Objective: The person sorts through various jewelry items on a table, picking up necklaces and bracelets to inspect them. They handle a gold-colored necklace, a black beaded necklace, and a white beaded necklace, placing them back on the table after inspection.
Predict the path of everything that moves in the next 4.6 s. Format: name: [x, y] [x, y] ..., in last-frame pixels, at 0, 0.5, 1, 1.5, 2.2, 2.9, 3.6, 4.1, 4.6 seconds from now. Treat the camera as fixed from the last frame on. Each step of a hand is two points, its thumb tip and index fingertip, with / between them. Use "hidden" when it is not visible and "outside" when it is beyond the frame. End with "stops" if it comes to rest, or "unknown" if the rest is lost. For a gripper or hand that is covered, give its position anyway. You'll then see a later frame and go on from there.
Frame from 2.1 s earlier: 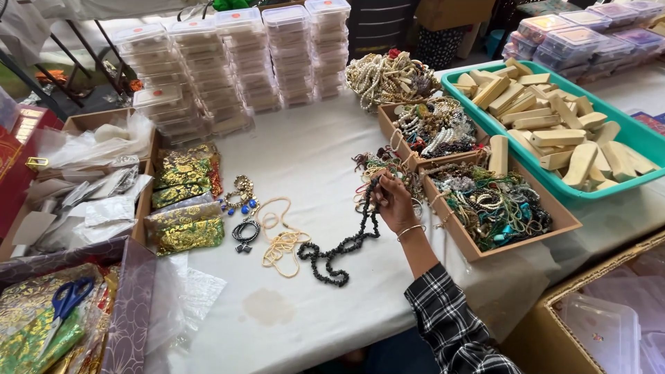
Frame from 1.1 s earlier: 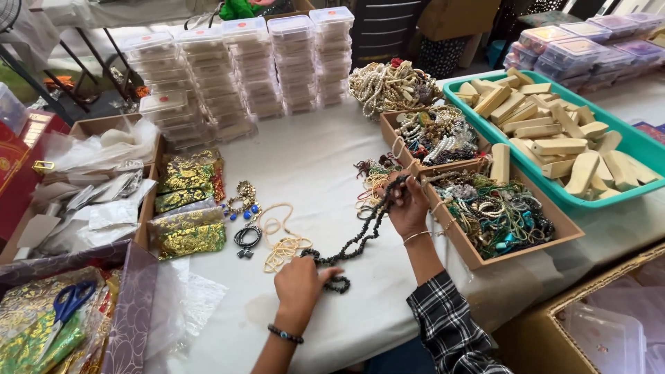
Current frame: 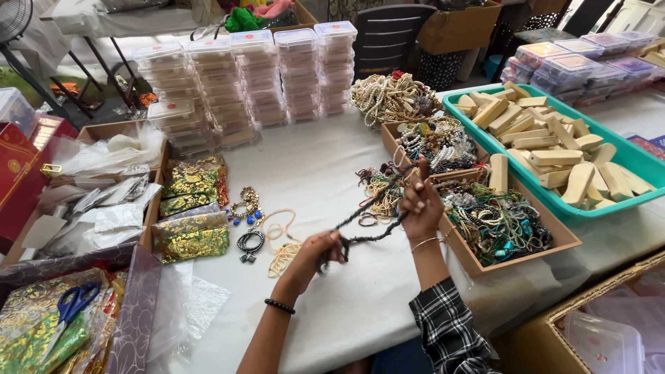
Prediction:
black beaded necklace: [366, 225] [357, 235] [339, 251] [326, 245] [345, 238] [353, 238] [317, 244] [324, 235] [312, 230]
left hand: [334, 232]/[340, 247] [277, 213]/[290, 214] [299, 216]/[342, 224] [265, 222]/[298, 210] [286, 223]/[292, 224] [341, 237]/[359, 253] [247, 219]/[282, 205] [272, 218]/[310, 215] [266, 218]/[313, 204]
right hand: [426, 179]/[416, 163] [458, 184]/[445, 205] [386, 208]/[348, 207] [391, 272]/[363, 264] [421, 198]/[403, 208] [379, 212]/[361, 223] [388, 269]/[381, 277] [372, 197]/[351, 216] [344, 273]/[331, 271]

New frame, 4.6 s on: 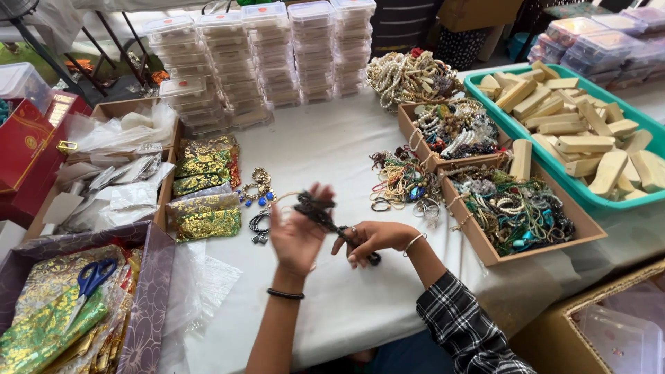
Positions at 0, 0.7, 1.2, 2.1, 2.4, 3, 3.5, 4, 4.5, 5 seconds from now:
black beaded necklace: [320, 214] [338, 224] [321, 217] [305, 213] [311, 213] [330, 238] [323, 231] [307, 176] [289, 177] [284, 175]
left hand: [273, 201]/[321, 187] [315, 210]/[342, 225] [282, 204]/[336, 194] [266, 203]/[295, 195] [325, 212]/[326, 216] [343, 261]/[342, 253] [332, 242]/[324, 224] [314, 179]/[309, 165] [286, 168]/[270, 147] [355, 222]/[359, 213]
right hand: [351, 258]/[339, 255] [367, 212]/[339, 208] [335, 231]/[328, 202] [355, 200]/[341, 197] [338, 218]/[330, 206] [343, 250]/[319, 228] [336, 237]/[328, 216] [342, 193]/[351, 162] [419, 167]/[418, 157] [391, 183]/[399, 177]

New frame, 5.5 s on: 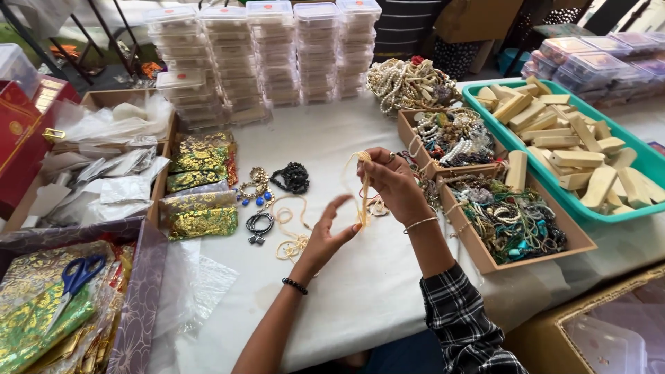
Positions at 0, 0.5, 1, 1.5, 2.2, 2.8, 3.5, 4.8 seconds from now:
pale gold multi-strand necklace: [364, 192] [356, 221] [350, 225] [376, 198] [370, 180] [332, 222] [349, 219] [335, 201]
left hand: [359, 227]/[348, 200] [337, 220]/[329, 191] [338, 214]/[338, 204] [348, 228]/[354, 233] [264, 191]/[278, 174] [299, 197]/[304, 175] [296, 197]/[294, 186] [245, 202]/[245, 194]
right hand: [371, 163]/[366, 160] [370, 176]/[351, 184] [336, 212]/[323, 192] [414, 167]/[409, 167] [492, 168]/[500, 160] [334, 208]/[335, 202] [419, 168]/[413, 173] [439, 165]/[429, 154]

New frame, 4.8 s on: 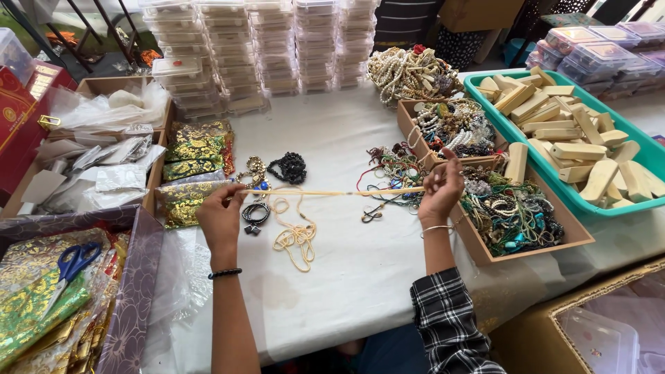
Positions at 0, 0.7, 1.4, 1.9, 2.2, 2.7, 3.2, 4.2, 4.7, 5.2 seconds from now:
pale gold multi-strand necklace: [338, 193] [332, 193] [338, 179] [323, 187] [327, 216] [339, 218] [344, 204] [318, 178] [312, 181] [314, 197]
left hand: [247, 191]/[247, 184] [266, 183]/[267, 174] [218, 180]/[215, 173] [215, 182]/[191, 166] [296, 193]/[275, 166] [328, 213]/[321, 178] [325, 218]/[324, 196] [323, 210]/[321, 189] [305, 207]/[299, 181] [274, 224]/[266, 207]
right hand: [443, 160]/[434, 149] [405, 170]/[396, 174] [460, 167]/[461, 165] [432, 162]/[435, 155] [346, 198]/[344, 191] [334, 207]/[327, 197] [364, 182]/[364, 177] [315, 145]/[313, 140] [313, 151]/[313, 146] [300, 184]/[295, 166]

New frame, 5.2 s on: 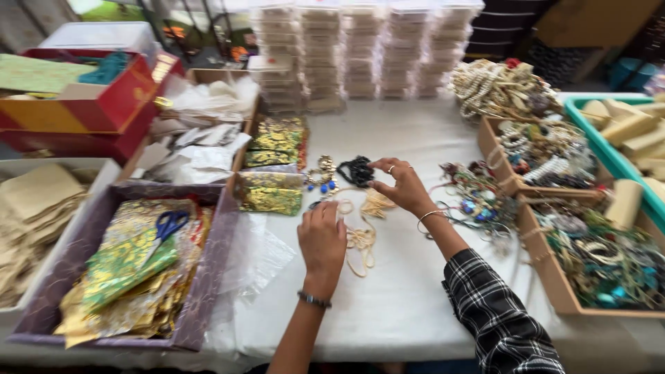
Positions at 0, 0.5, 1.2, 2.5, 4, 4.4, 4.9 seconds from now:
black beaded necklace: [356, 171] [353, 168] [437, 171] [413, 227] stops
green and gold fabric pouch: [130, 265] [124, 274] [136, 223] hidden [357, 239] stops
left hand: [342, 220]/[336, 202] [212, 210]/[199, 205] [142, 223]/[144, 218] [374, 192]/[371, 184] [395, 222]/[387, 209] [374, 215]/[378, 205] [372, 213]/[378, 201]
right hand: [371, 185]/[369, 167] [356, 179]/[350, 162] [458, 144]/[434, 148] [396, 207]/[401, 214] stops

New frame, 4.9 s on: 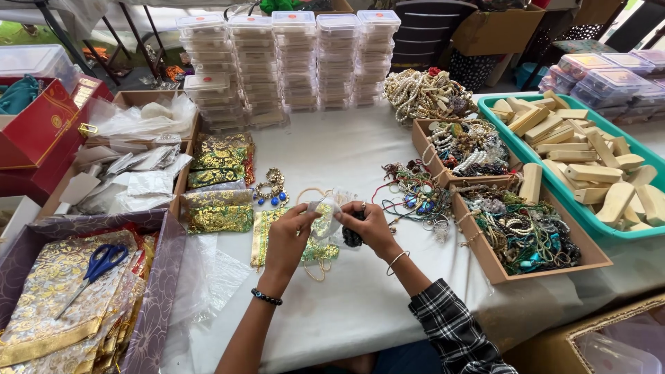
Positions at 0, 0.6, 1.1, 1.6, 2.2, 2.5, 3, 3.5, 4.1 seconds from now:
black beaded necklace: [352, 229] [317, 209] [308, 220] [306, 221] [304, 222] [303, 223] [303, 223] [302, 220] [296, 220]
small clear plastic bag: [326, 216] [320, 234] [322, 229] [315, 233] stops
left hand: [312, 221]/[318, 209] [307, 226]/[302, 206] [300, 229]/[291, 211] [300, 232]/[293, 205] [295, 231]/[288, 204] [290, 231]/[281, 206] stops
right hand: [338, 216]/[338, 218] [313, 175]/[310, 188] [305, 212]/[291, 202] [313, 211]/[304, 208] [313, 217]/[301, 208] [317, 236]/[311, 210] [304, 208]/[299, 205] [314, 222]/[323, 217] [303, 219]/[300, 209]

